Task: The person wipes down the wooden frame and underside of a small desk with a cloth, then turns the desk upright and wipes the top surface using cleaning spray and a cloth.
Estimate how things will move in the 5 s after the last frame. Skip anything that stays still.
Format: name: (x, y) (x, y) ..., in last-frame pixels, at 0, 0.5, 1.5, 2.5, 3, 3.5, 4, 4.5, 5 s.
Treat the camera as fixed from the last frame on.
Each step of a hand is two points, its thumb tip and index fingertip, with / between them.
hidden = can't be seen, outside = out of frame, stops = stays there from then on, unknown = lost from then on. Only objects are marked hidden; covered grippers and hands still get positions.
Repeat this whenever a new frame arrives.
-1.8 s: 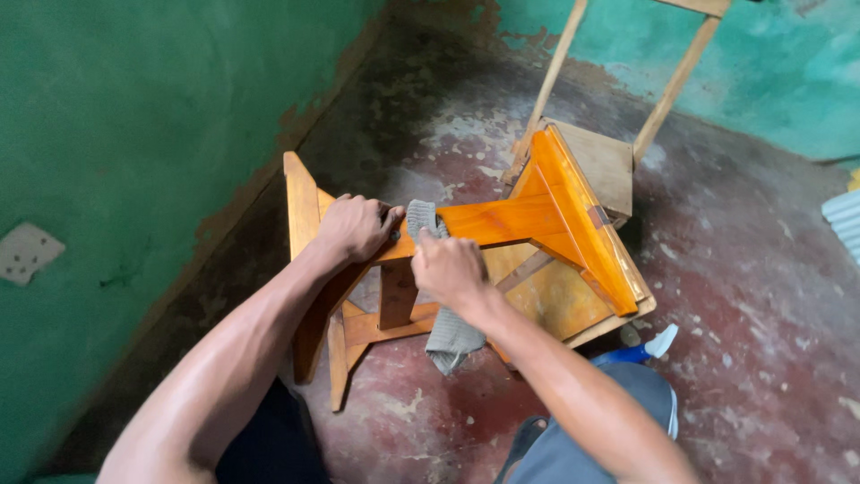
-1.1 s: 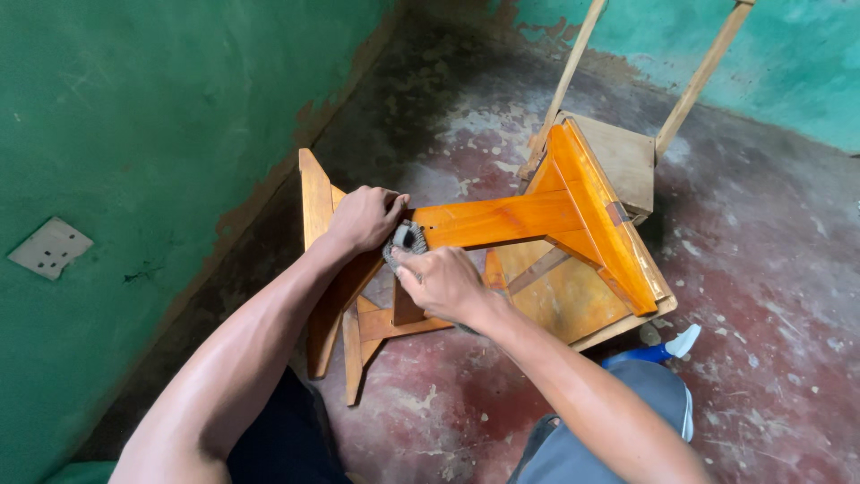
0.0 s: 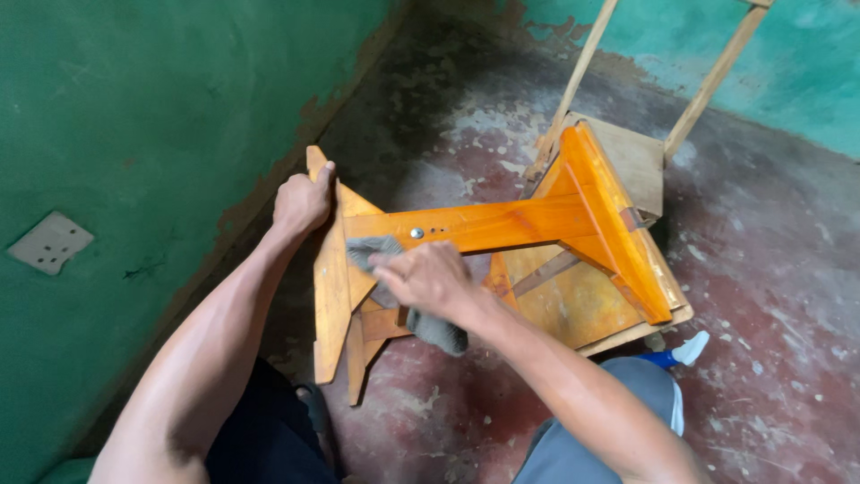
gray knitted cloth: (396, 276) (373, 259) (391, 258) (323, 306) (321, 339) (340, 385) (365, 318) (379, 264) (531, 222)
left hand: (329, 164)/(309, 192) (330, 162)/(315, 189) (312, 166)/(322, 184) (316, 176)/(351, 186) (328, 171)/(351, 183) (334, 174)/(334, 201) (329, 169)/(332, 196) stops
right hand: (380, 269)/(382, 270) (368, 280)/(384, 297) (335, 180)/(348, 189) (345, 323)/(323, 319) (334, 355)/(328, 354) (344, 365)/(329, 354) (386, 294)/(364, 275) (382, 284)/(377, 261) (522, 230)/(521, 223)

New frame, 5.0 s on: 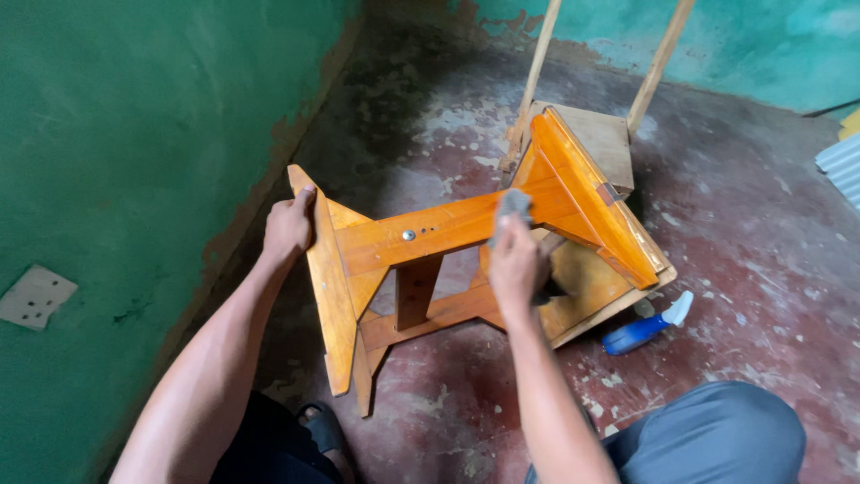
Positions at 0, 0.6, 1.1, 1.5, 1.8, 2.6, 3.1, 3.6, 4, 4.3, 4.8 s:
small wooden desk with white top: (473, 234) (478, 238) (477, 229) (481, 227) stops
gray knitted cloth: (515, 212) (538, 248) (356, 233) (397, 284) (372, 265) (364, 240) (325, 284) (324, 240) (402, 359) (392, 322) (381, 276)
left hand: (310, 186)/(312, 214) (305, 188)/(309, 221) (287, 183)/(309, 202) (290, 186)/(310, 207) (288, 187)/(311, 204) (294, 198)/(310, 198) (268, 185)/(304, 198) (296, 179)/(311, 201) (299, 177)/(313, 205) (302, 179)/(322, 205) (302, 181)/(322, 205)
right hand: (507, 221)/(506, 215) (546, 209)/(546, 224) (360, 258)/(366, 267) (345, 213)/(351, 219) (318, 210)/(328, 217) (296, 169)/(286, 161) (351, 309)/(321, 301) (339, 261)/(317, 254) (336, 309)/(317, 310) (314, 309)/(319, 311) (327, 221)/(306, 208)

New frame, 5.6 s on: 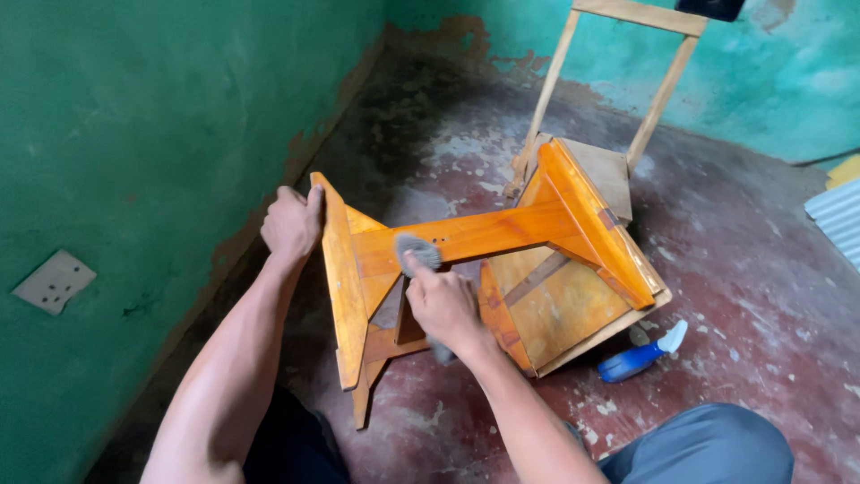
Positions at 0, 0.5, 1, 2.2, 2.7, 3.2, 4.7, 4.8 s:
small wooden desk with white top: (486, 245) (484, 240) (482, 238) (479, 246) (474, 246) (472, 244) (469, 240) (474, 237)
gray knitted cloth: (419, 255) (407, 256) (439, 255) (607, 279) (593, 285) (605, 328) (578, 340) (596, 328)
left hand: (321, 184)/(305, 204) (399, 215)/(399, 188) (406, 219)/(393, 232) (403, 226)/(386, 240) (399, 228)/(388, 237) (395, 228)/(385, 230) stops
right hand: (426, 269)/(421, 246) (392, 285)/(390, 254) (421, 275)/(427, 248) (599, 298)/(619, 272) (601, 297)/(624, 273) (650, 323)/(645, 318) (604, 318)/(608, 314) (622, 314)/(622, 306)

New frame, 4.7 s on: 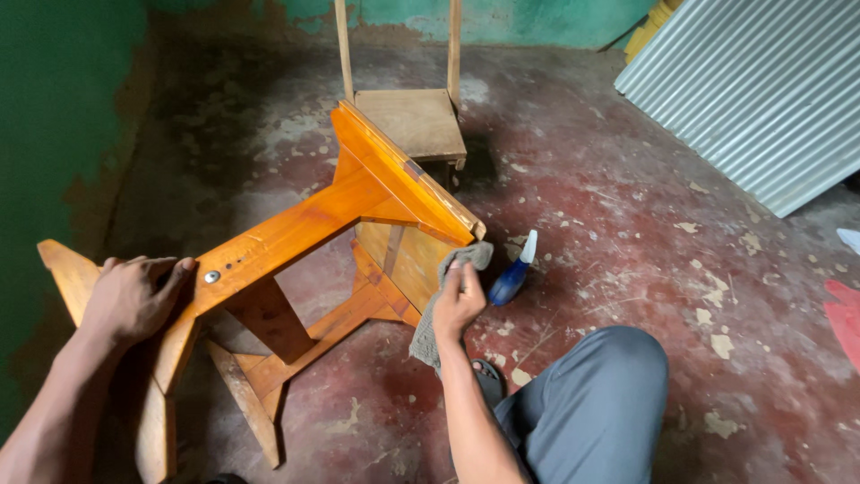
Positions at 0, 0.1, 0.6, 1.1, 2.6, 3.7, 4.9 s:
small wooden desk with white top: (298, 242) (302, 237) (300, 241) (300, 241) (303, 247) (315, 238) (297, 247)
gray knitted cloth: (443, 293) (451, 277) (441, 284) (449, 272) (491, 253) (505, 278) (487, 282)
left hand: (189, 262)/(184, 266) (192, 260)/(188, 264) (193, 263)/(184, 271) (195, 265)/(187, 270) (199, 265)/(192, 270) (241, 274)/(219, 236) (243, 305)/(211, 241)
right hand: (458, 264)/(462, 257) (467, 255)/(467, 246) (457, 257)/(458, 250) (456, 264)/(458, 258) (450, 196)/(449, 184) (485, 252)/(482, 240) (475, 249)/(495, 254)

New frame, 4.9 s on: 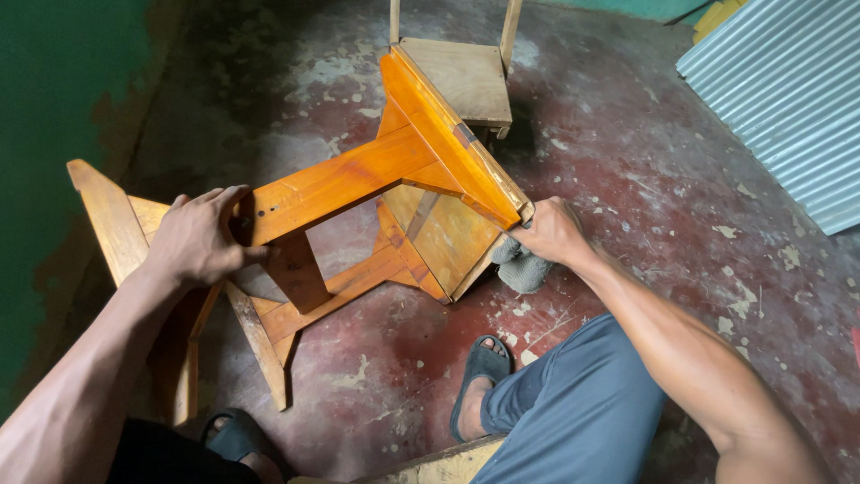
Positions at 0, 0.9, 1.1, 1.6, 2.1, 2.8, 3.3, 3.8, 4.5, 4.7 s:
small wooden desk with white top: (331, 202) (272, 196) (262, 193) (290, 179) (333, 173) (404, 162) (417, 157) (426, 159) (404, 179) (402, 176)
gray knitted cloth: (520, 266) (488, 258) (485, 241) (518, 231) (563, 243) (520, 208) (494, 187) (447, 232) (388, 261) (391, 258)
left hand: (269, 255)/(244, 182) (171, 282)/(142, 207) (168, 285)/(130, 204) (193, 274)/(160, 197) (230, 277)/(205, 200) (305, 250)/(288, 205) (322, 260)/(306, 223) (315, 265)/(293, 229) (311, 258)/(298, 240) (305, 256)/(296, 241)
right hand: (513, 229)/(533, 238) (460, 223)/(489, 222) (452, 219)/(481, 218) (488, 207)/(526, 216) (522, 211)/(572, 226) (459, 202)/(476, 195) (403, 218)/(411, 208) (343, 258)/(360, 268) (275, 288)/(288, 292) (278, 281)/(289, 285)

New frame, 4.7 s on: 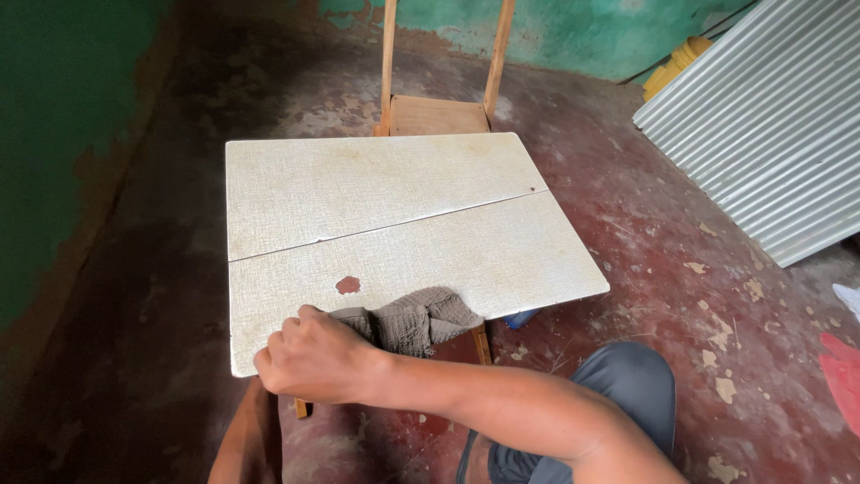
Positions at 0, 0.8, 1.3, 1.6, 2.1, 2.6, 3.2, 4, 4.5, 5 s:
small wooden desk with white top: (399, 229) (417, 231) stops
gray knitted cloth: (410, 321) (545, 303) (530, 309) (495, 326) (456, 368) (457, 342) (445, 362) (669, 247) (526, 252) (494, 242)
left hand: (298, 314)/(287, 298) (181, 205)/(181, 186) (539, 268)/(529, 245) (494, 291)/(481, 296) (447, 382)/(421, 353) (450, 313)/(433, 319) (446, 274)/(417, 319) (406, 277)/(391, 290) (396, 283)/(391, 283) (396, 306)/(380, 255)
right hand: (292, 354)/(305, 358) (598, 269)/(575, 234) (556, 290)/(528, 261) (519, 367)/(497, 340) (498, 339)/(493, 352) (501, 328)/(517, 320) (496, 376)/(480, 371) (760, 229)/(764, 220) (536, 297)/(524, 278) (482, 278)/(462, 232)

